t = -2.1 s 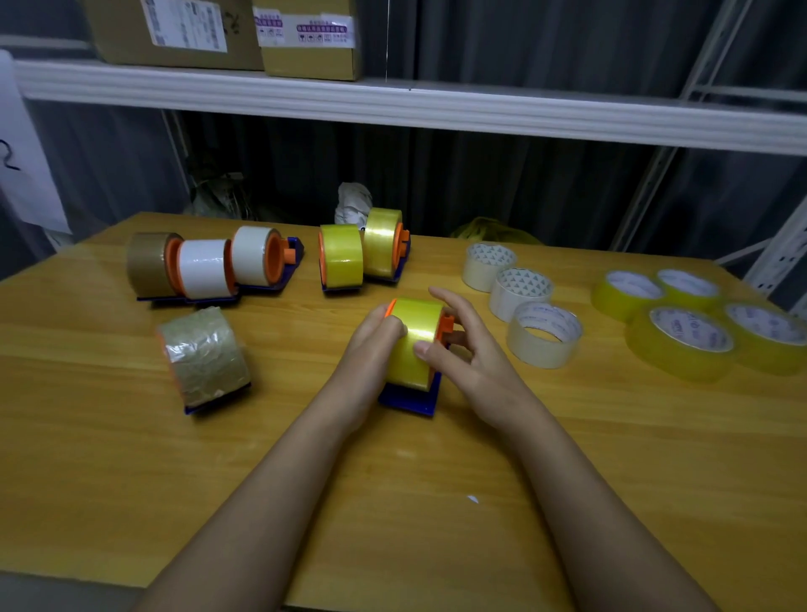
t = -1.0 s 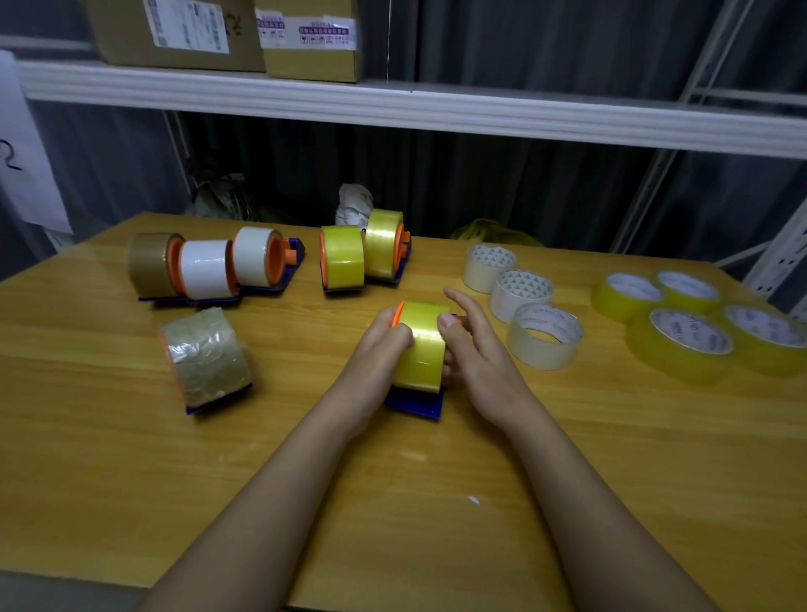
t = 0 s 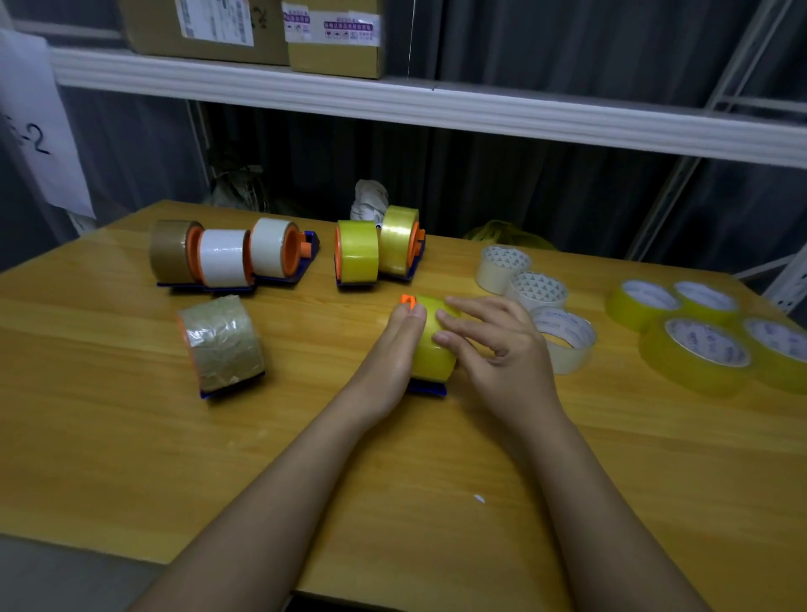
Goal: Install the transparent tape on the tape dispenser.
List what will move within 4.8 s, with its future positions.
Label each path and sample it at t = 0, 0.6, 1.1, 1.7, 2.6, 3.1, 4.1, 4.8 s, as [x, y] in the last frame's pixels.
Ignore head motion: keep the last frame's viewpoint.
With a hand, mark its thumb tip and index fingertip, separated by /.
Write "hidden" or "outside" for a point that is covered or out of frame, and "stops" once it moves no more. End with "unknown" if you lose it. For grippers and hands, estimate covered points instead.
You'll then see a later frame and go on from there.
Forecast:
orange and blue dispenser with yellow tape: [427, 346] [439, 347] [445, 350] [448, 352] [420, 328] [417, 326] [415, 328] [443, 348]
left hand: [430, 292]/[424, 287] [457, 342]/[446, 303] [457, 346]/[461, 313] [464, 350]/[472, 318] [457, 363]/[448, 347] [456, 361]/[446, 345] [452, 355]/[438, 345] [458, 351]/[457, 334]
right hand: [440, 330]/[436, 312] [459, 314]/[454, 310] [456, 315]/[459, 321] [461, 318]/[456, 314] [463, 327]/[457, 327] [459, 328]/[455, 326] [467, 326]/[462, 329] [483, 304]/[467, 322]

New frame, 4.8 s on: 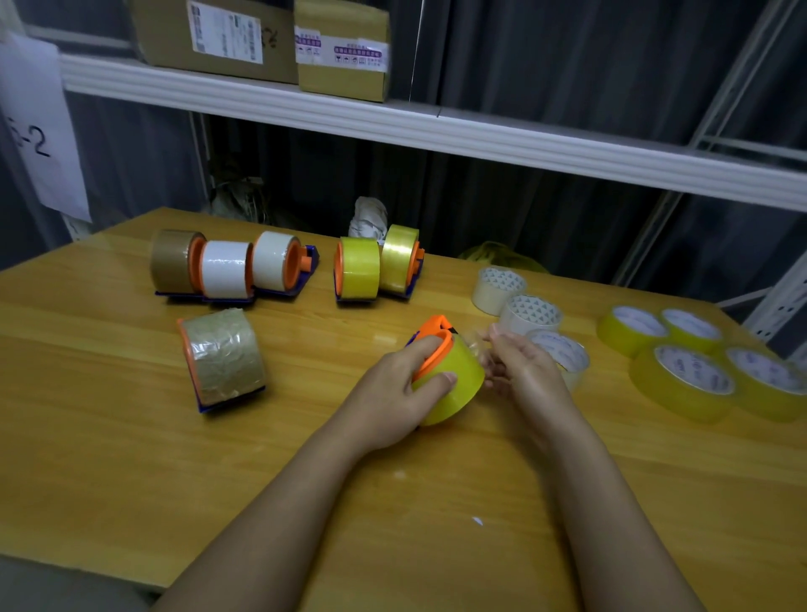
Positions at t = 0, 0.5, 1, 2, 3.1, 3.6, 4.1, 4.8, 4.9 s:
orange and blue dispenser with yellow tape: [445, 368] [445, 373] [433, 380] [432, 362] [431, 354] [428, 349] [436, 355] [431, 346] [429, 347]
left hand: [462, 372]/[459, 355] [458, 372]/[463, 356] [434, 319]/[407, 374] [415, 312]/[404, 341] [428, 326]/[403, 343] [419, 317]/[399, 335] [425, 331]/[399, 351] [406, 307]/[398, 337] [386, 300]/[390, 333]
right hand: [485, 326]/[468, 343] [477, 345]/[473, 349] [465, 342]/[470, 353] [471, 336]/[477, 344] [485, 329]/[489, 341] [500, 325]/[504, 337] [508, 322]/[512, 336] [522, 319]/[519, 329] [538, 316]/[529, 322]

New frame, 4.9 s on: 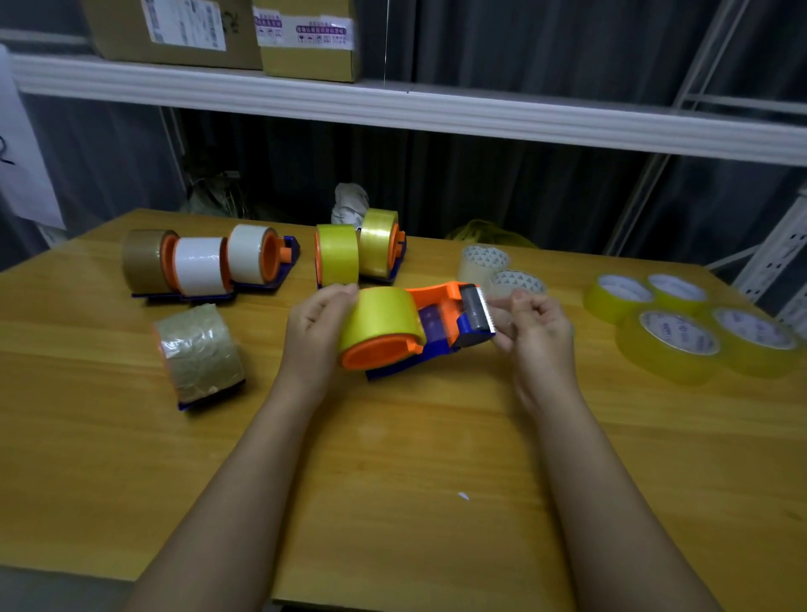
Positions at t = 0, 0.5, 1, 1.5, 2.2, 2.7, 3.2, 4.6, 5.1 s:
orange and blue dispenser with yellow tape: [406, 328] [414, 327] [403, 322] [402, 320] [398, 323] [385, 311] [389, 315] [399, 315] [397, 312]
left hand: [357, 284]/[364, 316] [381, 297]/[375, 318] [382, 295]/[369, 313] [368, 296]/[374, 308] [364, 287]/[359, 323] [343, 279]/[340, 315] [350, 281]/[349, 317] [350, 279]/[352, 319] [349, 271]/[365, 301]
right hand: [516, 289]/[507, 296] [521, 278]/[516, 287] [502, 285]/[497, 292] [506, 288]/[491, 284] [525, 276]/[526, 256] [476, 289]/[467, 287] [468, 297]/[461, 295] [468, 296]/[453, 289] [471, 290]/[451, 268]

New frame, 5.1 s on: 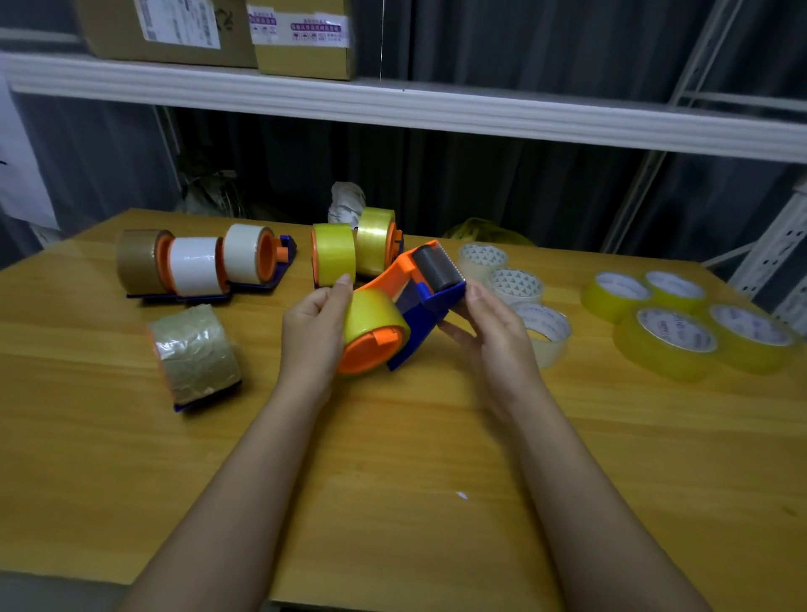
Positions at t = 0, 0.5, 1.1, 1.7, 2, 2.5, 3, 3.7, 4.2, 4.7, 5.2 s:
orange and blue dispenser with yellow tape: [393, 312] [398, 305] [334, 336] [268, 328] stops
orange and blue dispenser with wrinkled beige tape: [195, 356] [195, 356] [152, 365] [171, 338] [117, 293] [357, 235] [409, 329] [414, 341] stops
left hand: [345, 271]/[361, 302] [335, 274]/[372, 292] [258, 304]/[228, 272] [207, 341]/[112, 283] [165, 305]/[60, 221] [337, 239]/[305, 134] [394, 298]/[390, 256] [410, 323]/[397, 272] [421, 336]/[398, 274] [432, 354]/[398, 276] [436, 356]/[399, 279]
right hand: [468, 289]/[447, 268] [375, 340]/[417, 281] [325, 328]/[324, 332] [261, 288]/[297, 301] [279, 290]/[293, 269] [380, 223]/[382, 174] [417, 306]/[427, 284] [432, 349]/[434, 294] [425, 357]/[429, 300] [433, 354]/[433, 296] [415, 373]/[429, 294]

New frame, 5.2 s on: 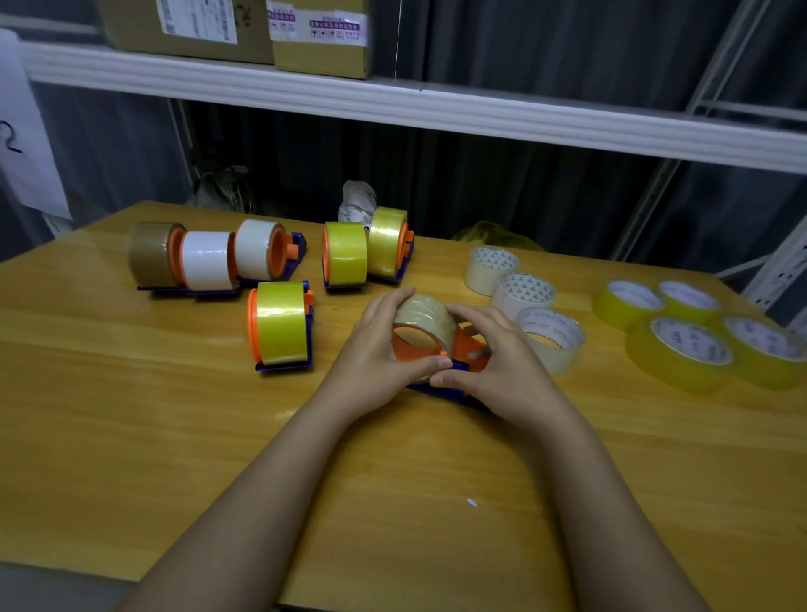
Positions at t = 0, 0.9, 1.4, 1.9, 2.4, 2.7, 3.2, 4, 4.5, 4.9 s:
left hand: [450, 359]/[414, 280] [456, 359]/[415, 284] [457, 356]/[414, 285] [452, 349]/[400, 277] [440, 340]/[404, 274] [438, 339]/[409, 274] [435, 331]/[402, 271] [398, 320]/[397, 268] [392, 320]/[392, 268] [387, 318]/[383, 267]
right hand: [428, 375]/[444, 296] [421, 369]/[444, 288] [421, 365]/[440, 294] [418, 356]/[439, 291] [425, 349]/[438, 294] [426, 338]/[439, 296] [431, 327]/[434, 313] [428, 343]/[440, 293] [429, 342]/[441, 303] [419, 336]/[432, 309]

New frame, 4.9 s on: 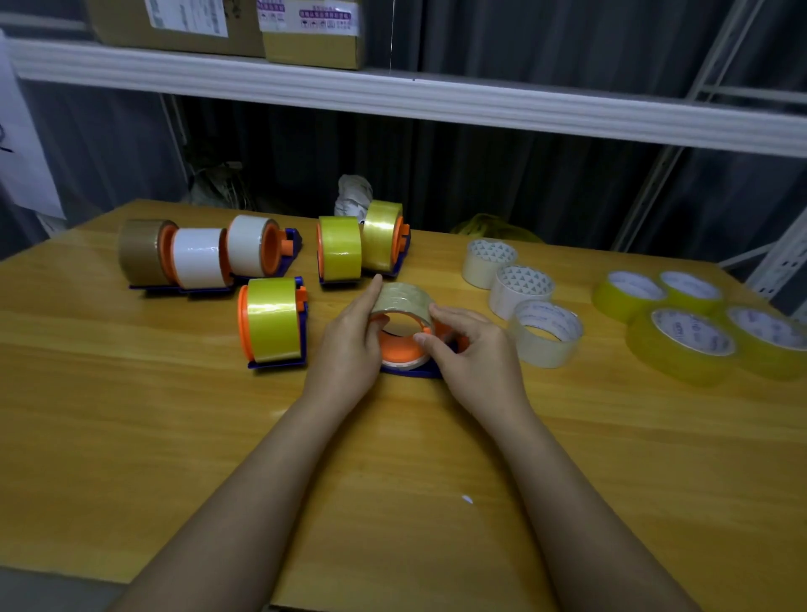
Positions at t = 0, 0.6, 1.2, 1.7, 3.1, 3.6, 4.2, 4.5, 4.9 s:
orange and blue dispenser with wrinkled beige tape: [406, 329] [432, 361] [436, 346] [433, 357] [409, 332] [411, 315] stops
left hand: [381, 313]/[376, 260] [388, 303]/[380, 265] [422, 325]/[429, 324] [414, 335]/[418, 339] [390, 289]/[380, 271] [387, 293]/[378, 248] [387, 302]/[384, 250] [384, 302]/[377, 247] [379, 299]/[375, 247]
right hand: [413, 331]/[427, 303] [418, 338]/[428, 318] [453, 323]/[427, 303] [445, 336]/[420, 311] [423, 335]/[441, 285] [439, 320]/[445, 275] [429, 337]/[448, 276] [430, 336]/[447, 281] [423, 335]/[446, 287]

